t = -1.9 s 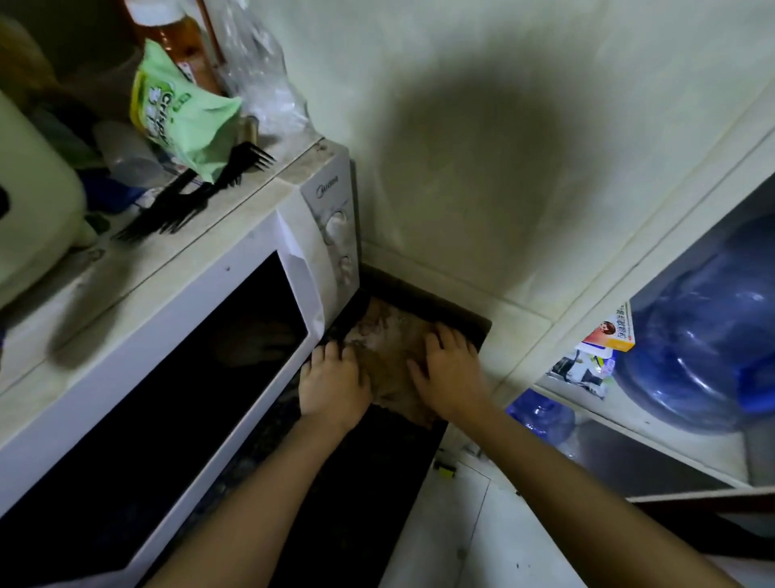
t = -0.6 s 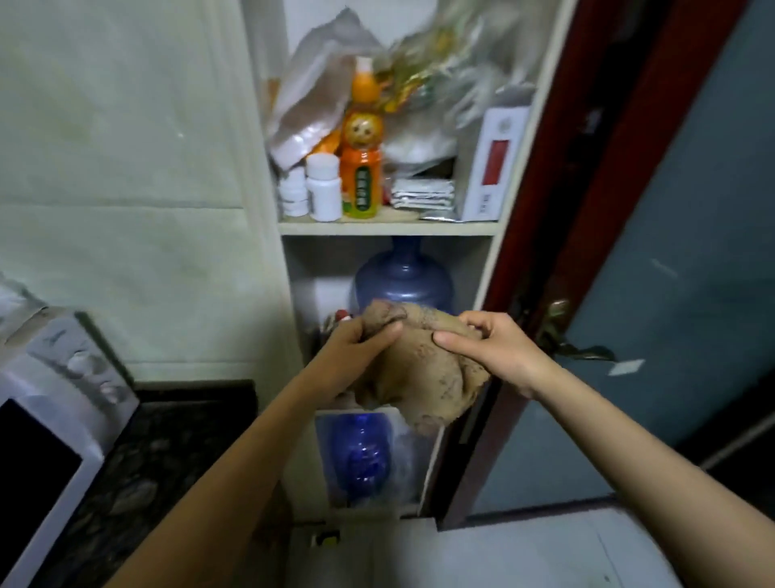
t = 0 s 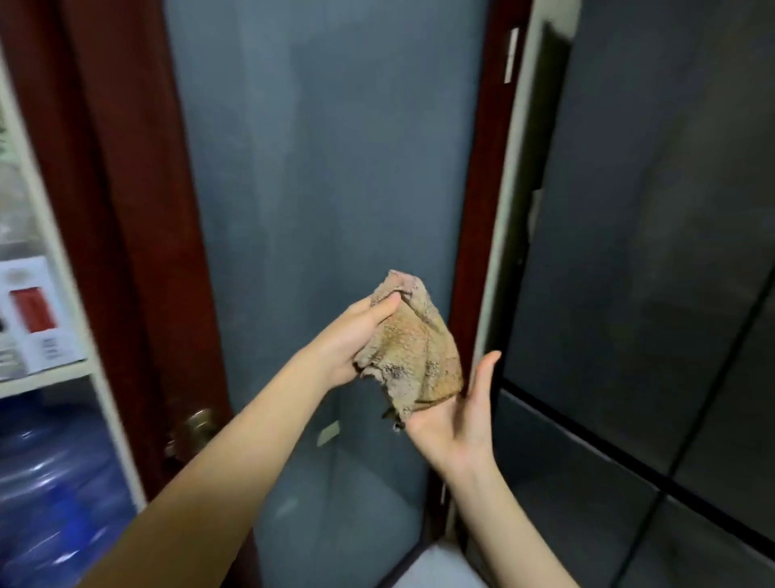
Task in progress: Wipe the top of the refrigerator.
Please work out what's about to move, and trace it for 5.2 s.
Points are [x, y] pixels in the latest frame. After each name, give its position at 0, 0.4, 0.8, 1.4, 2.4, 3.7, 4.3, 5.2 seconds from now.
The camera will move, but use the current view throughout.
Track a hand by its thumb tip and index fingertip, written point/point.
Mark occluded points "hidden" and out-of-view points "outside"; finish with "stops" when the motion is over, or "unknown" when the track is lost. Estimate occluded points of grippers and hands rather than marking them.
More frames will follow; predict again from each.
brown stained rag: [409, 349] [529, 265] [581, 164] outside outside outside outside outside
left hand: [401, 296]/[416, 298] [526, 221]/[528, 224] [531, 155]/[529, 144] [610, 40]/[608, 17] outside outside outside outside
right hand: [487, 341]/[410, 331] [587, 252]/[533, 245] [619, 129]/[577, 141] outside outside outside outside outside

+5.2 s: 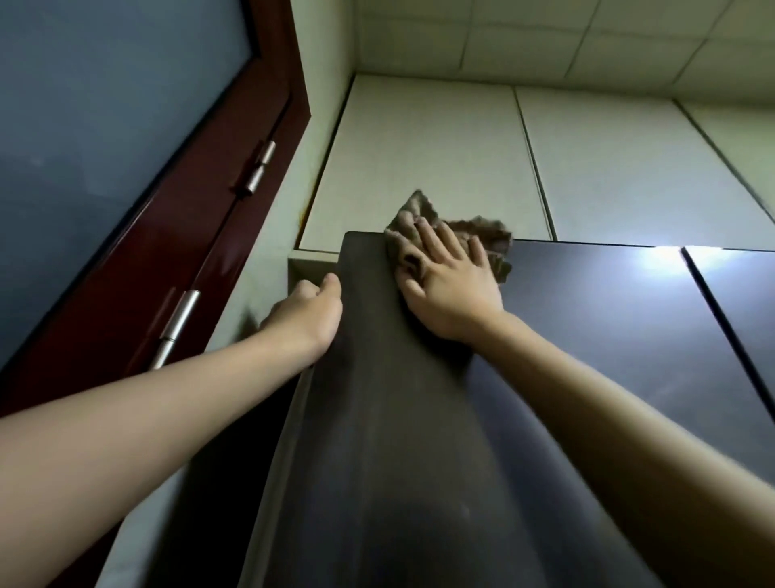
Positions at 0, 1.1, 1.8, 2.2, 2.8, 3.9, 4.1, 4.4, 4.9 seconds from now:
brown stained rag: [446, 242] [495, 308] [554, 310] [617, 295] [635, 364] [613, 294] [583, 282] [552, 299] [505, 282]
left hand: [327, 270]/[320, 296] [388, 323]/[363, 261] [447, 326]/[445, 271] [482, 328]/[466, 274] [535, 347]/[504, 291] [497, 350]/[461, 295] [464, 338]/[436, 286] [440, 352]/[415, 294] [396, 359]/[373, 302]
right hand: [400, 267]/[395, 225] [481, 338]/[443, 288] [514, 358]/[485, 295] [566, 329]/[543, 273] [618, 415]/[569, 343] [576, 310]/[552, 264] [518, 299]/[515, 256] [525, 329]/[493, 275] [470, 312]/[444, 266]

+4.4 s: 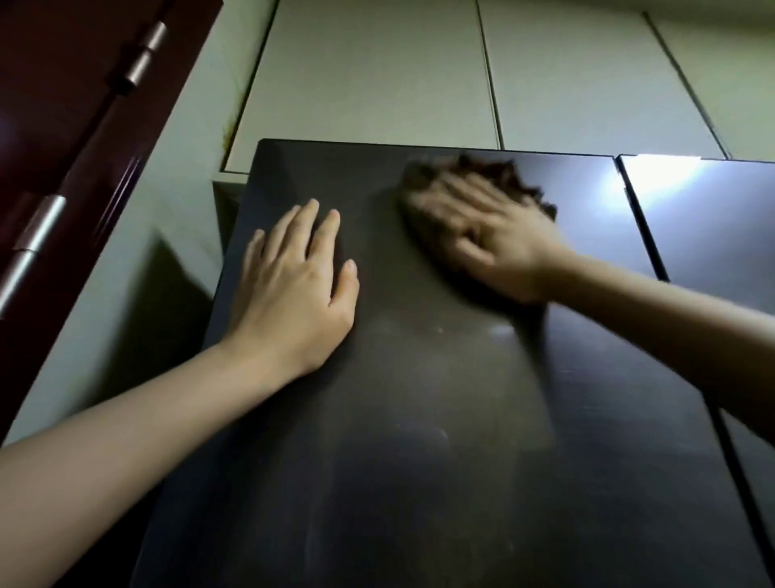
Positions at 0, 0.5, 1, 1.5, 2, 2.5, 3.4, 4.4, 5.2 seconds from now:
brown stained rag: [472, 204] [426, 188] [369, 189] [320, 194] [296, 202] [376, 241] [528, 235] [585, 301] [603, 422]
left hand: [351, 261]/[331, 204] [302, 269]/[282, 212] [222, 240]/[210, 221] [176, 255]/[198, 254] [176, 279]/[198, 280] [240, 282]/[240, 280] [424, 347]/[401, 271] [474, 341]/[448, 275] [464, 393]/[441, 318]
right hand: [442, 235]/[415, 181] [387, 220]/[364, 174] [322, 230]/[308, 178] [268, 233]/[258, 182] [240, 251]/[228, 196] [312, 288]/[306, 224] [484, 282]/[463, 216] [510, 324]/[514, 257] [529, 485]/[517, 395]

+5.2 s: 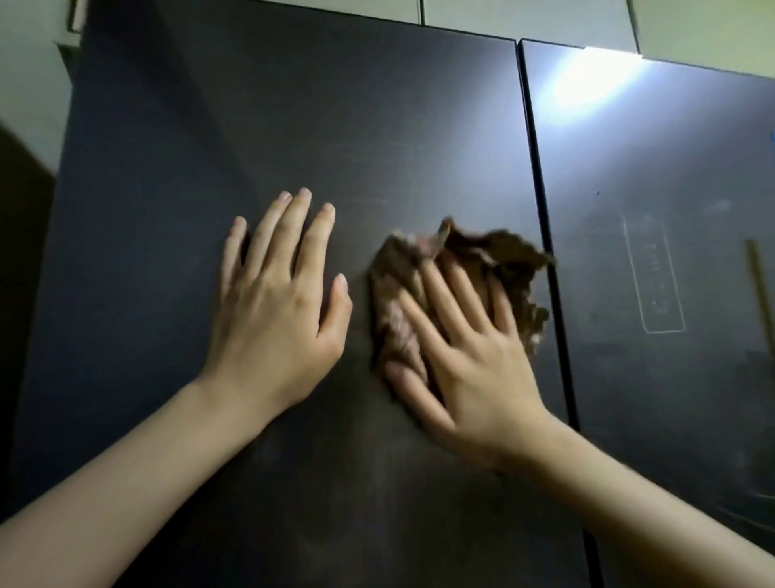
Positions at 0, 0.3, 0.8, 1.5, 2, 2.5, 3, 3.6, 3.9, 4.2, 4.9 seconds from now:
brown stained rag: [458, 296] [442, 179] [371, 161] [298, 280] [206, 274] [113, 273] [95, 257] [124, 430] [257, 235] [260, 353] [433, 237]
left hand: [337, 276]/[320, 207] [315, 267]/[299, 201] [242, 278]/[226, 214] [154, 296]/[122, 211] [74, 301]/[25, 243] outside/[5, 252] outside/[25, 266] outside/[26, 313] [21, 354]/[31, 312] [44, 376]/[35, 316] [288, 408]/[252, 329]
right hand: [391, 349]/[393, 279] [374, 213]/[380, 146] [303, 209]/[305, 136] [230, 365]/[226, 273] [139, 352]/[135, 266] [40, 364]/[35, 272] [25, 336]/[23, 252] [88, 533]/[31, 447] [192, 306]/[202, 226] [240, 420]/[209, 347] [376, 297]/[382, 223]

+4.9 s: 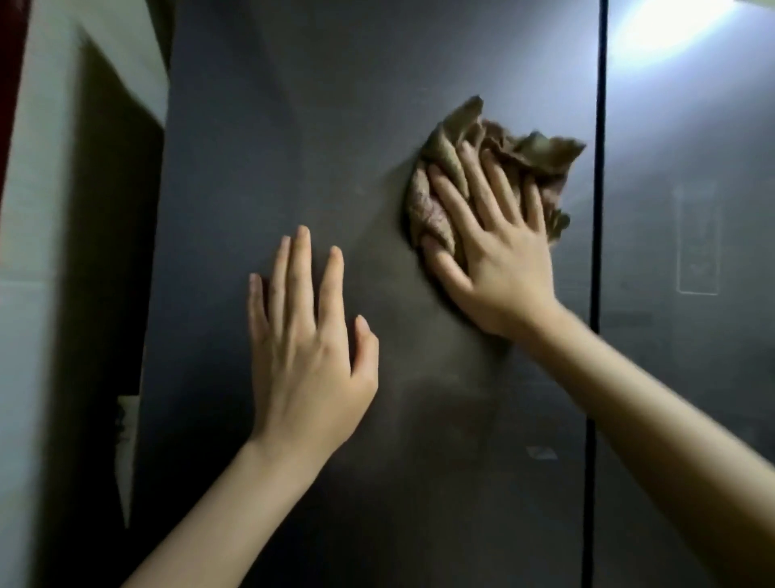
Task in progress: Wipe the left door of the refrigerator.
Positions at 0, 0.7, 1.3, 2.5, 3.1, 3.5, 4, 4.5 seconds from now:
brown stained rag: [490, 184] [514, 394] [493, 374] [375, 313] [264, 451] [192, 424] [201, 490] [263, 517]
left hand: [355, 320]/[328, 253] [409, 353]/[392, 284] [397, 387]/[385, 315] [240, 427]/[209, 361] [145, 439]/[104, 379] [62, 432]/[66, 400] [75, 450]/[96, 425] [141, 463]/[143, 425]
right hand: [433, 236]/[444, 167] [464, 446]/[472, 367] [447, 429]/[446, 353] [308, 390]/[317, 308] [230, 537]/[202, 448] [157, 517]/[137, 431] [157, 583]/[139, 496] outside/[206, 515]

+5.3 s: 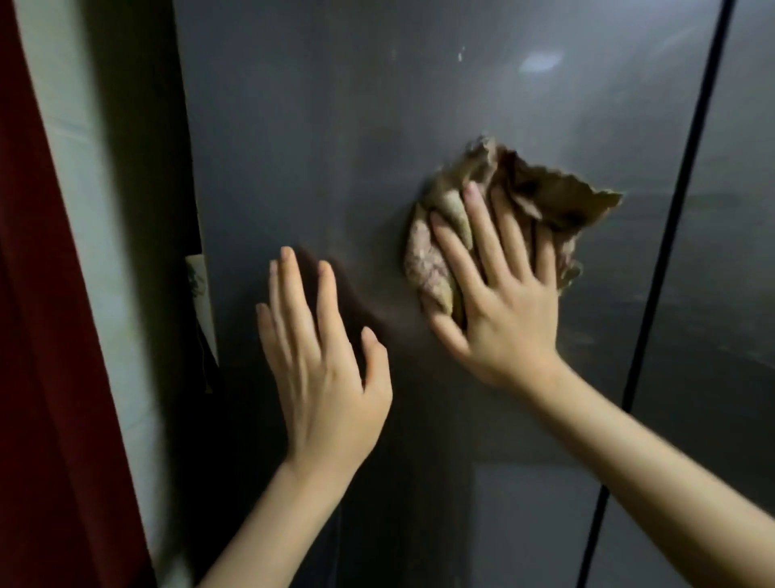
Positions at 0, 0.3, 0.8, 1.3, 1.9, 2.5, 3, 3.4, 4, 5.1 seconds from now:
brown stained rag: [496, 224] [503, 318] [551, 344] [546, 386] [465, 269] [384, 371] [316, 424] [291, 375] [299, 487] [410, 382]
left hand: [362, 332]/[320, 268] [398, 354]/[368, 287] [437, 360]/[414, 295] [439, 378]/[421, 311] [361, 413]/[324, 354] [277, 420]/[220, 377] [202, 416]/[228, 390] [193, 420]/[214, 394] [172, 444]/[197, 417] [292, 479]/[254, 436]
right hand: [434, 290]/[447, 218] [455, 363]/[460, 295] [496, 380]/[509, 320] [489, 431]/[500, 368] [418, 330]/[416, 258] [347, 444]/[331, 384] [296, 479]/[272, 423] [255, 446]/[241, 388] [286, 540]/[254, 493] [381, 428]/[366, 376]

